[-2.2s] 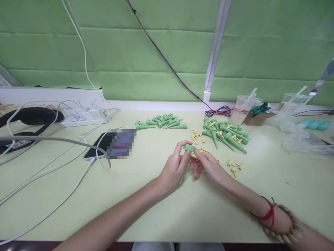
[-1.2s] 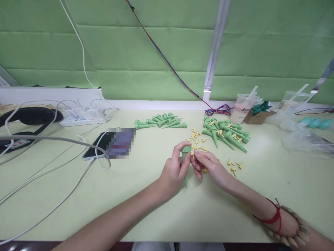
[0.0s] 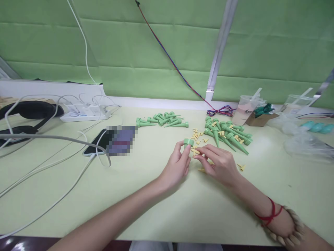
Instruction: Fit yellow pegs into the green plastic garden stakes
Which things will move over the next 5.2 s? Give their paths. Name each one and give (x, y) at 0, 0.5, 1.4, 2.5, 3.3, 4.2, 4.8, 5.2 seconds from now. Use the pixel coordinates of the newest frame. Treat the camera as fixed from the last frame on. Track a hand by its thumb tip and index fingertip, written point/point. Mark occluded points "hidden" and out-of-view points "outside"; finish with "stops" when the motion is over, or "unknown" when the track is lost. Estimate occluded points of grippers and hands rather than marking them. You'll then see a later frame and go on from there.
green plastic garden stake: (188, 146) (187, 147) (186, 149) (184, 154) (187, 150) (185, 154) (186, 149) (185, 148)
right hand: (197, 155)/(195, 153) (196, 151)/(198, 165) (196, 154)/(196, 163) (192, 158)/(193, 151) (194, 160)/(197, 159) (196, 151)/(194, 153) (194, 148)/(193, 166) (193, 158)/(193, 155)

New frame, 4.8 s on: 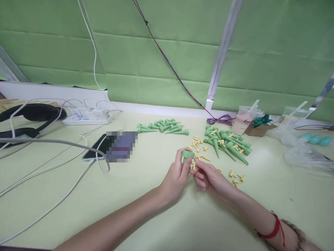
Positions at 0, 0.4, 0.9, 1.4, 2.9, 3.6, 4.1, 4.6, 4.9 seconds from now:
green plastic garden stake: (187, 157) (186, 156) (188, 157) (186, 156) (187, 156) (187, 156) (185, 160) (183, 163) (182, 166)
left hand: (193, 156)/(194, 156) (189, 153)/(191, 162) (191, 154)/(193, 162) (187, 152)/(190, 161) (188, 154)/(193, 156) (189, 154)/(194, 159) unknown
right hand: (195, 157)/(193, 175) (194, 167)/(193, 164) (194, 164)/(197, 177) (196, 158)/(196, 170) (192, 168)/(197, 169) (195, 161)/(195, 168) (193, 164)/(196, 177) (190, 165)/(194, 170) (190, 165)/(193, 168)

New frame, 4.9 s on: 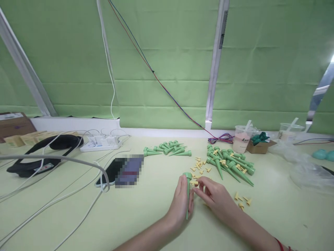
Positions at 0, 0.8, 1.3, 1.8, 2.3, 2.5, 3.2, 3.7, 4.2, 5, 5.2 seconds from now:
green plastic garden stake: (188, 188) (189, 188) (190, 182) (192, 182) (191, 186) (192, 187) (198, 186) (197, 187) (192, 180) stops
yellow T-shaped peg: (195, 183) (195, 185) (198, 188) (198, 188) (196, 186) (198, 186) (202, 194) (200, 190) (199, 188) stops
left hand: (186, 174)/(194, 184) (188, 175)/(193, 187) (192, 181)/(195, 180) (193, 181)/(196, 178) (190, 176)/(194, 189) (190, 176)/(195, 189) (198, 182)/(201, 191) (195, 181)/(201, 192) (193, 180)/(198, 179) (193, 176)/(200, 177) (195, 179)/(200, 179)
right hand: (196, 187)/(199, 190) (199, 186)/(194, 188) (199, 188)/(202, 198) (198, 187)/(204, 196) (197, 183)/(198, 189) (200, 189)/(196, 187) (203, 198)/(205, 201) (199, 194)/(201, 211) (199, 178)/(197, 195) (203, 187)/(200, 189) (203, 189)/(202, 196)

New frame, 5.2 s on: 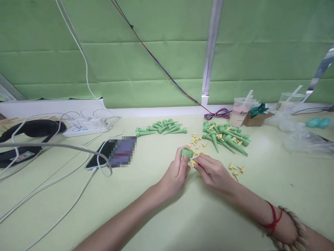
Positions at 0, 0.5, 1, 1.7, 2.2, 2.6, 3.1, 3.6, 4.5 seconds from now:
left hand: (188, 155)/(193, 155) (190, 156)/(196, 156) (183, 151)/(192, 153) (188, 154)/(195, 153) (188, 158)/(195, 157) (187, 151)/(195, 152) (189, 156)/(191, 151) (189, 155)/(194, 154) (186, 151)/(195, 163)
right hand: (197, 164)/(195, 170) (191, 165)/(196, 178) (191, 156)/(191, 167) (199, 163)/(193, 159) (198, 166)/(193, 163) (194, 162)/(193, 154) (196, 163)/(195, 166) (192, 164)/(200, 173) (195, 164)/(191, 169)

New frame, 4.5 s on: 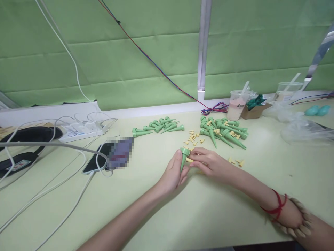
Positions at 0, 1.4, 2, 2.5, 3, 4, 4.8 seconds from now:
green plastic garden stake: (184, 158) (171, 155) (175, 158) (178, 161) (179, 164) (172, 158) (177, 155)
yellow T-shaped peg: (190, 160) (176, 148) (180, 153) (182, 154) (184, 157) (177, 156) (183, 161)
small yellow peg: hidden hidden hidden hidden (197, 151) (190, 154) (187, 160)
left hand: (182, 149)/(192, 161) (166, 144)/(179, 147) (170, 146)/(178, 167) (173, 146)/(179, 174) (177, 149)/(182, 173) (169, 147)/(180, 152) (178, 153)/(182, 152)
right hand: (191, 162)/(188, 167) (208, 136)/(203, 136) (201, 148)/(194, 141) (199, 148)/(196, 149) (199, 149)/(195, 151) (190, 157)/(189, 151) (188, 163)/(188, 159)

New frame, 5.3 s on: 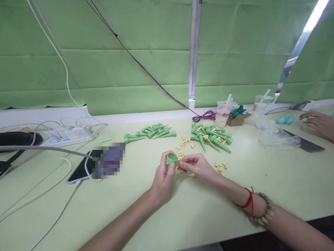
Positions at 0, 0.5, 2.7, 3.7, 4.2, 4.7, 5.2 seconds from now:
left hand: (175, 162)/(176, 157) (177, 162)/(179, 159) (169, 158)/(174, 160) (172, 159)/(178, 162) (172, 156)/(176, 163) (175, 157)/(180, 157) (174, 161)/(179, 158)
right hand: (178, 164)/(176, 166) (179, 161)/(186, 174) (178, 169)/(175, 172) (179, 167)/(186, 176) (180, 165)/(180, 171) (180, 160)/(186, 174) (180, 165)/(188, 177)

